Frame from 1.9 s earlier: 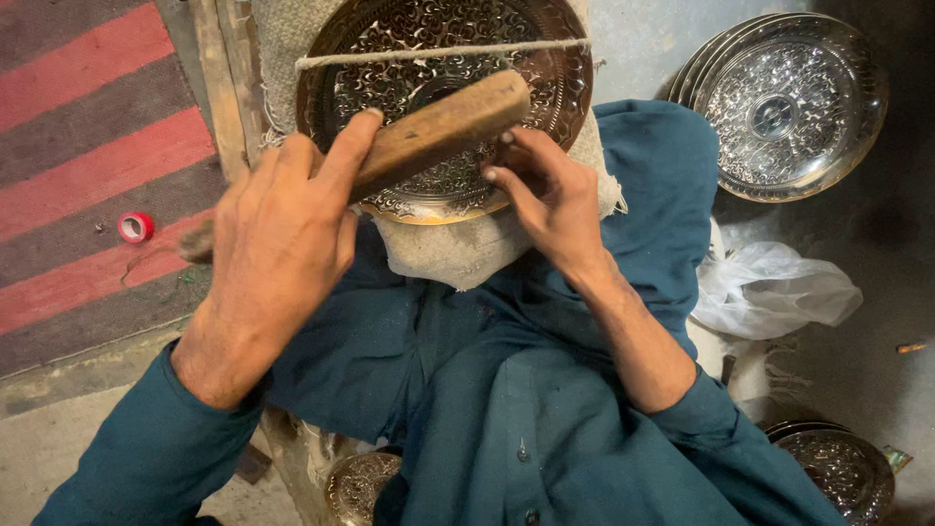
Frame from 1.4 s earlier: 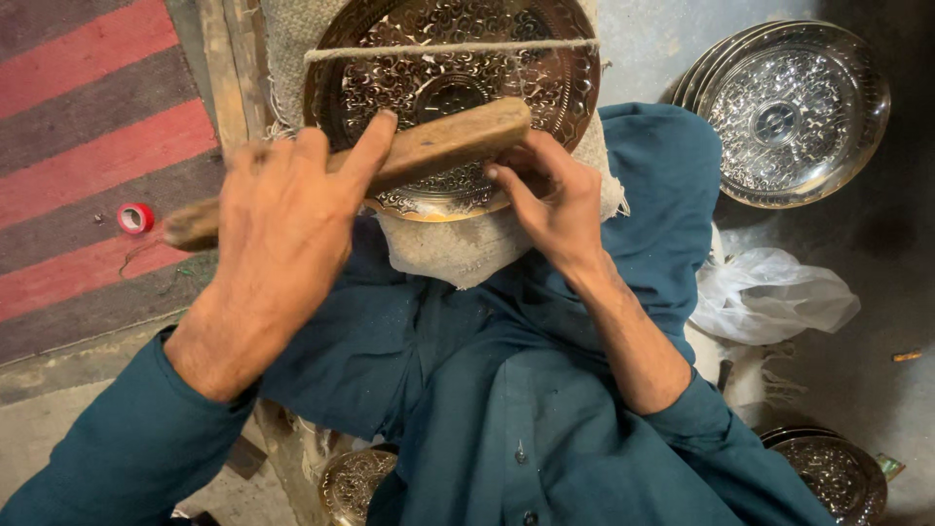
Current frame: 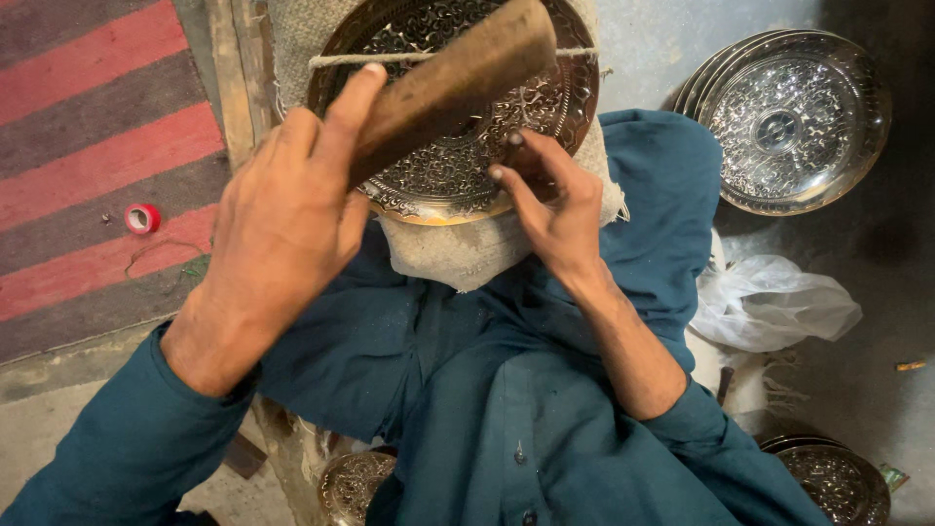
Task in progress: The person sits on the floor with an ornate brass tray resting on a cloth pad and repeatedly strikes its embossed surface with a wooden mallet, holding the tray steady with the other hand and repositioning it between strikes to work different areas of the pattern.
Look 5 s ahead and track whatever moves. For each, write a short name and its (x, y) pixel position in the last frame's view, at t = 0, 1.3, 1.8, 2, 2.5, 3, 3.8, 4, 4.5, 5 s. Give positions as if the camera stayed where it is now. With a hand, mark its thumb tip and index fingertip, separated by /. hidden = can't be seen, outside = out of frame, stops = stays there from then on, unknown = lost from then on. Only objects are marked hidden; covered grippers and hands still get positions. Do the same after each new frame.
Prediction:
wooden mallet stick: (394, 124) (357, 168) (392, 143) (392, 140) (356, 163) (352, 171) (383, 165) (384, 161) (367, 172) (386, 149)
left hand: (351, 194)/(366, 78) (337, 173)/(391, 98) (356, 200)/(376, 105) (350, 191)/(374, 98) (333, 168)/(387, 92) (329, 180)/(382, 102) (359, 203)/(396, 107) (357, 200)/(383, 100) (341, 190)/(391, 109) (353, 197)/(374, 110)
right hand: (496, 167)/(509, 138) (510, 169)/(516, 134) (505, 168)/(516, 128) (504, 166)/(514, 126) (508, 165)/(516, 123) stops

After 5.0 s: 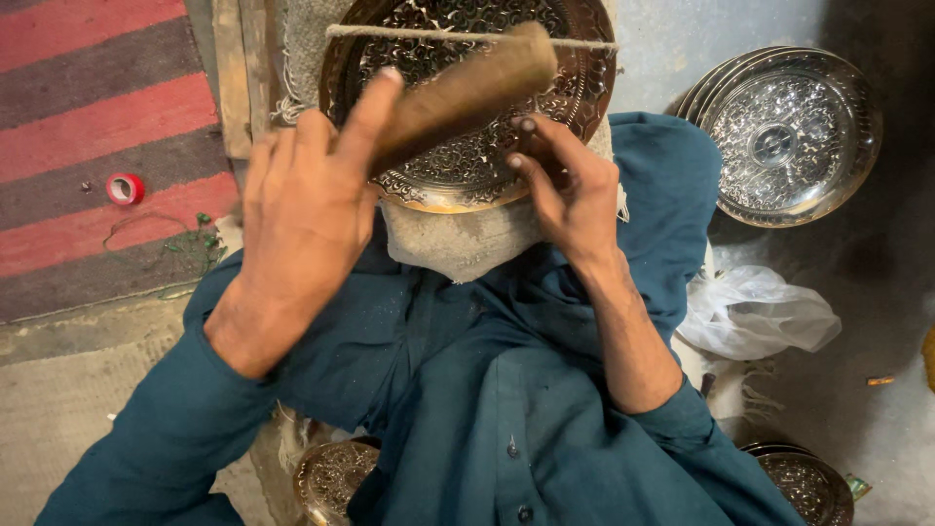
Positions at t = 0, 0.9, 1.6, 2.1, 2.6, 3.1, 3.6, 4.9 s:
wooden mallet stick: (392, 131) (363, 154) (396, 140) (401, 138) (376, 159) (394, 138) (363, 161) (385, 165)
small metal chisel: (523, 136) (540, 134) (536, 131) (534, 131) (534, 130) (535, 128) (546, 122) hidden
left hand: (354, 179)/(383, 90) (331, 172)/(376, 92) (360, 168)/(403, 81) (368, 176)/(393, 82) (347, 158)/(403, 86) (361, 181)/(384, 88) (336, 179)/(377, 99) (358, 173)/(403, 102)
right hand: (517, 157)/(525, 118) (528, 151)/(539, 114) (527, 153)/(542, 115) (524, 151)/(538, 117) (524, 151)/(538, 117) (525, 148)/(540, 110) (529, 140)/(542, 103) (529, 143)/(542, 100)

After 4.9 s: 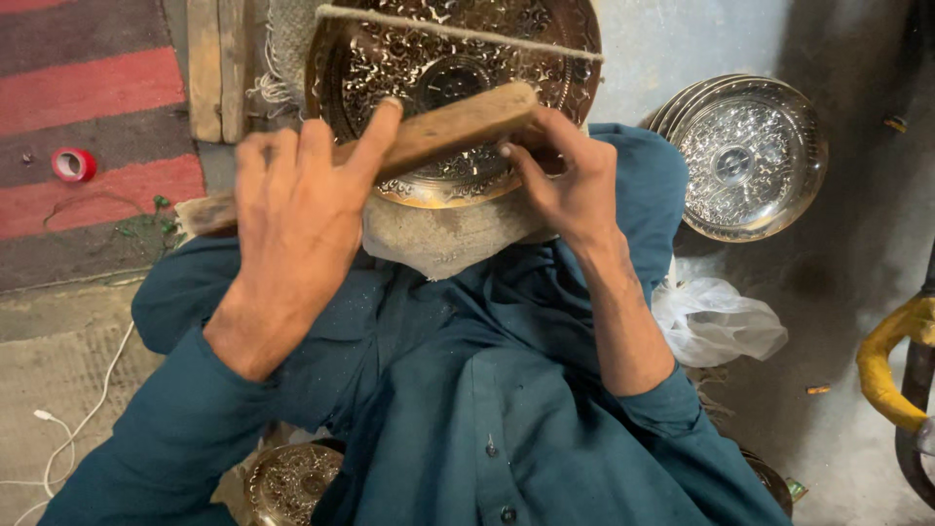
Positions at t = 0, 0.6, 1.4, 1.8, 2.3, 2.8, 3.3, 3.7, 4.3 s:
wooden mallet stick: (365, 155) (362, 153) (380, 117) (393, 148) (401, 115) (377, 159) (397, 129) (397, 116) (367, 152)
left hand: (337, 162)/(389, 92) (334, 163)/(377, 95) (343, 174)/(359, 74) (354, 212)/(365, 113) (376, 191)/(372, 93) (342, 169)/(391, 87) (354, 179)/(379, 84) (353, 172)/(370, 75) (332, 154)/(381, 86)

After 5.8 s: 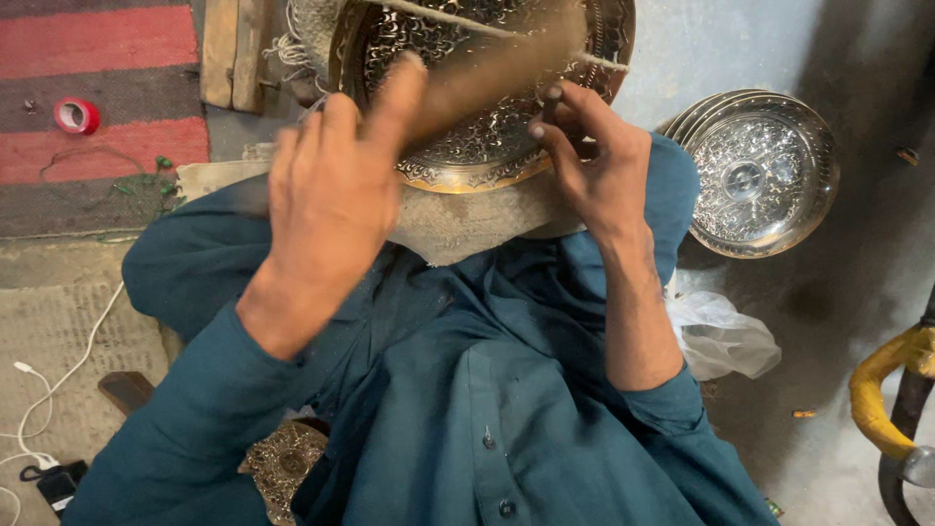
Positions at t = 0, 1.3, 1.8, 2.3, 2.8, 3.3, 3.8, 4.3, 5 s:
wooden mallet stick: (416, 110) (403, 137) (411, 152) (359, 366) (396, 356) stops
small metal chisel: (548, 108) hidden (632, 82) (650, 132) (667, 66) outside hidden hidden hidden
beige rope: (479, 26) (479, 26) (545, 101) (474, 141) (491, 90) outside outside (487, 17) outside
left hand: (370, 154)/(408, 59) (359, 146)/(429, 67) (373, 217)/(380, 113) (357, 383)/(362, 341) (382, 124)/(365, 79) outside (358, 24)/outside (358, 67)/(341, 18) outside
right hand: (540, 126)/(551, 87) (540, 122)/(559, 94) (601, 97)/(617, 68) (641, 127)/(646, 100) (637, 26)/(639, 13) outside (533, 65)/(508, 54) (628, 52)/(631, 32) outside

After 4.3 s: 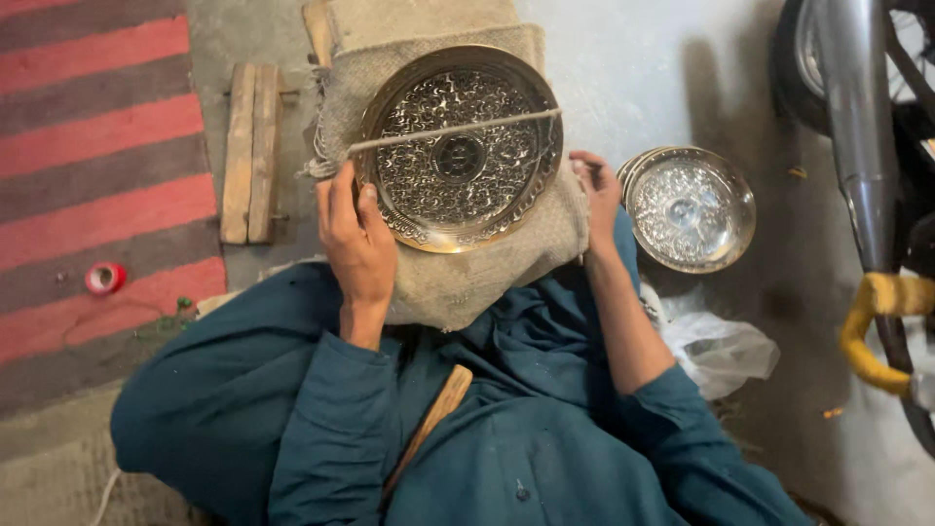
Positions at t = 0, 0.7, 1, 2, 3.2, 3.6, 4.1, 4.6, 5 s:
wooden mallet stick: (425, 431) (425, 431) (425, 431) (387, 373) (444, 161) (443, 161) (412, 167) (438, 149) (382, 170)
small metal chisel: hidden hidden (606, 194) (516, 202) (509, 195) (505, 195) (502, 197) (505, 195) (514, 191)
beige rope: (456, 129) (468, 76) (458, 80) (458, 80) hidden hidden hidden hidden hidden
left hand: (365, 178)/(350, 146) (364, 76)/(374, 77) (347, 216)/(345, 208) (388, 395)/(406, 361) (377, 204)/(445, 135) (384, 193)/(437, 128) (372, 180)/(435, 126) (382, 187)/(434, 118) (364, 185)/(415, 124)
right hand: (563, 136)/(560, 124) (556, 81)/(546, 90) (598, 195)/(600, 182) (504, 221)/(509, 197) (497, 211)/(508, 178) (492, 211)/(510, 181) (493, 214)/(504, 183) (494, 212)/(510, 182) (499, 209)/(512, 177)

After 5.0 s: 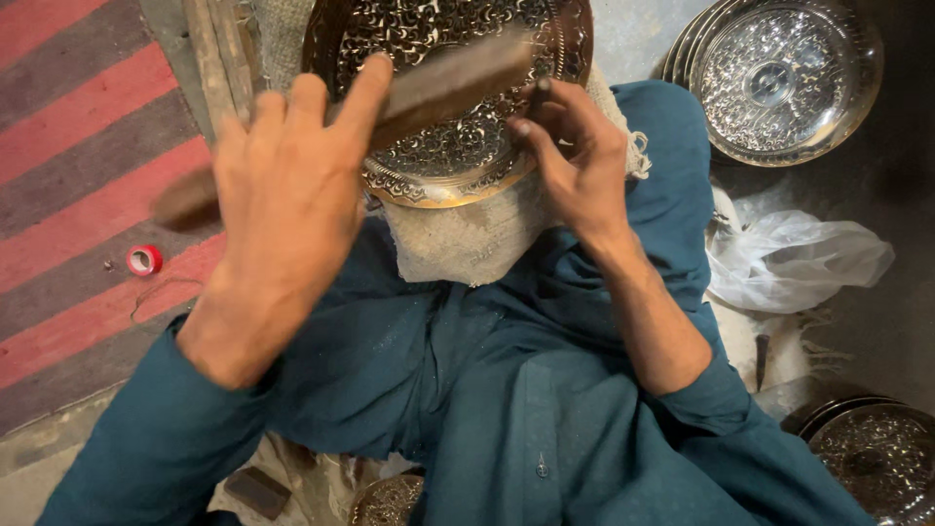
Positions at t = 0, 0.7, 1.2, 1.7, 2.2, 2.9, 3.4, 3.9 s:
wooden mallet stick: (351, 129) (393, 130) (380, 134) (365, 138) (396, 117) (399, 122) (388, 139) (378, 150)
left hand: (346, 137)/(386, 47) (372, 168)/(410, 56) (365, 153)/(409, 58) (355, 146)/(403, 59) (366, 158)/(399, 47) (364, 187)/(380, 72) (373, 189)/(401, 76) (367, 160)/(399, 64)
right hand: (520, 125)/(531, 81) (518, 134)/(528, 91) (519, 131)/(527, 86) (519, 131)/(526, 89) (515, 135)/(519, 96) (522, 127)/(524, 80) stops

